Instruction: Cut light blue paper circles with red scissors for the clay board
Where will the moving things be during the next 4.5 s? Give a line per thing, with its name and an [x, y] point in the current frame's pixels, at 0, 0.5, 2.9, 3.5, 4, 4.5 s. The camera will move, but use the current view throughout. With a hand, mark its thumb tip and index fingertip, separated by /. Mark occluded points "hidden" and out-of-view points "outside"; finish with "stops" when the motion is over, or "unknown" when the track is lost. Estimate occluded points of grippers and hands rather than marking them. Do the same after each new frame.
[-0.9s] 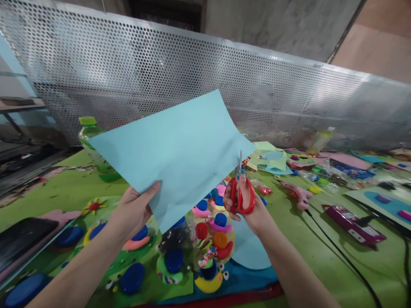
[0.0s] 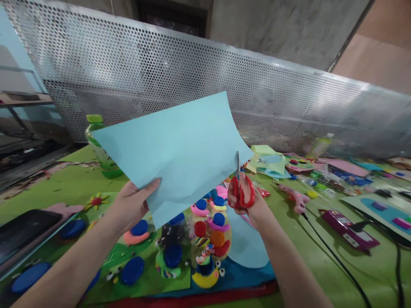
light blue paper sheet: [177, 154] [177, 155] [180, 161] [181, 164] [182, 163] [184, 166]
red scissors: [240, 186] [244, 184] [247, 183] [250, 184] [252, 183] [258, 184]
left hand: [161, 179]/[159, 168] [159, 178]/[158, 167] [139, 171]/[134, 188] [136, 168]/[135, 184] stops
right hand: [239, 170]/[231, 190] [239, 170]/[234, 189] [245, 169]/[241, 192] [247, 172]/[238, 191] [248, 173]/[247, 198] [252, 170]/[253, 198]

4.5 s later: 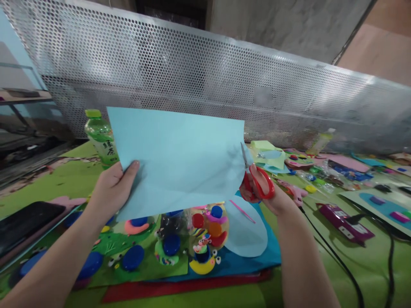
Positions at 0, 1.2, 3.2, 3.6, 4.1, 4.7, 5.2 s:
light blue paper sheet: [182, 159] [179, 168] [174, 189] [173, 191] [174, 194] [173, 198] [174, 204]
red scissors: [254, 176] [254, 180] [257, 189] [257, 190] [256, 190] [257, 191] [259, 193]
left hand: [135, 162]/[136, 176] [133, 162]/[134, 171] [126, 171]/[126, 179] [126, 171]/[126, 182] [128, 172]/[126, 182] [128, 174]/[126, 184] [131, 177]/[129, 187]
right hand: [248, 163]/[249, 190] [246, 179]/[257, 194] [253, 186]/[261, 205] [248, 187]/[259, 205] [247, 186]/[259, 202] [246, 189]/[262, 205] [249, 189]/[264, 209]

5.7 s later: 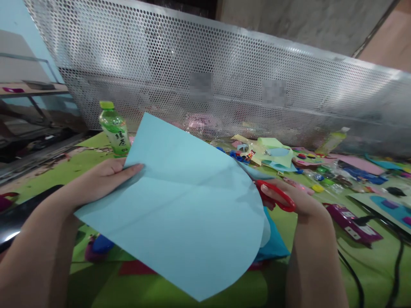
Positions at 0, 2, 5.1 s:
light blue paper sheet: [182, 205] [181, 231] [172, 117]
red scissors: [266, 191] [265, 202] [222, 187]
left hand: [144, 168]/[139, 181] [149, 181]/[137, 195] [141, 155]/[138, 174]
right hand: [256, 188]/[269, 204] [260, 204]/[271, 216] [221, 179]/[208, 191]

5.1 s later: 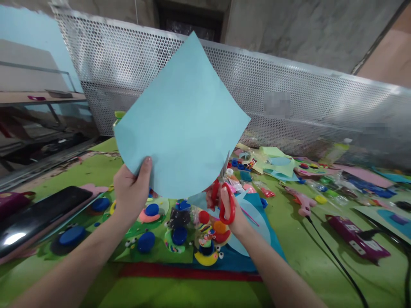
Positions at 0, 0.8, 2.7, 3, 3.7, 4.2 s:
light blue paper sheet: [180, 127] [185, 127] hidden [197, 147] [197, 152] [197, 156]
red scissors: [223, 192] [231, 189] [247, 190] [245, 188] [250, 188] [242, 191]
right hand: [222, 185]/[210, 195] [227, 182]/[221, 195] [240, 183]/[242, 202] [240, 183]/[240, 200] [244, 187]/[250, 202] [236, 188]/[241, 204]

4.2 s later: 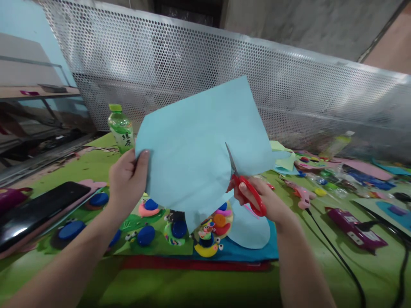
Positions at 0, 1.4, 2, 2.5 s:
light blue paper sheet: [196, 150] [197, 156] [197, 160] [198, 165]
left hand: [146, 154]/[142, 168] [147, 155]/[144, 168] [150, 158]/[145, 170] [153, 160]/[156, 160]
right hand: [235, 182]/[240, 198] [235, 184]/[233, 195] [236, 186]/[233, 194] [234, 189]/[235, 198]

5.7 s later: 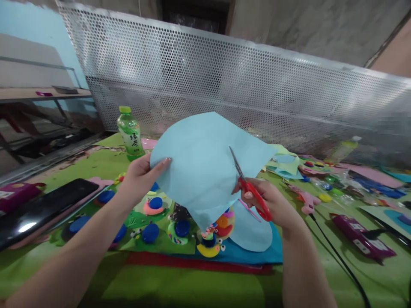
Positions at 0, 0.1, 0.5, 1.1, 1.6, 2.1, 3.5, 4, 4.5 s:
light blue paper sheet: [199, 163] [195, 161] [192, 165] [193, 167] [192, 170] [193, 173] [195, 180] [192, 183] [194, 186]
left hand: [168, 161]/[169, 165] [162, 157]/[159, 167] [159, 158]/[146, 174] [160, 158]/[149, 172] [162, 158]/[153, 170] [165, 160]/[152, 173] [171, 168]/[158, 178] [168, 166]/[162, 172] [171, 168]/[157, 177]
right hand: [240, 190]/[240, 199] [237, 191]/[237, 199] [232, 185]/[240, 201] [232, 187]/[234, 196] [233, 188]/[235, 197] [233, 188]/[241, 199] [235, 190]/[235, 197] [235, 191]/[237, 199] [237, 188]/[237, 198]

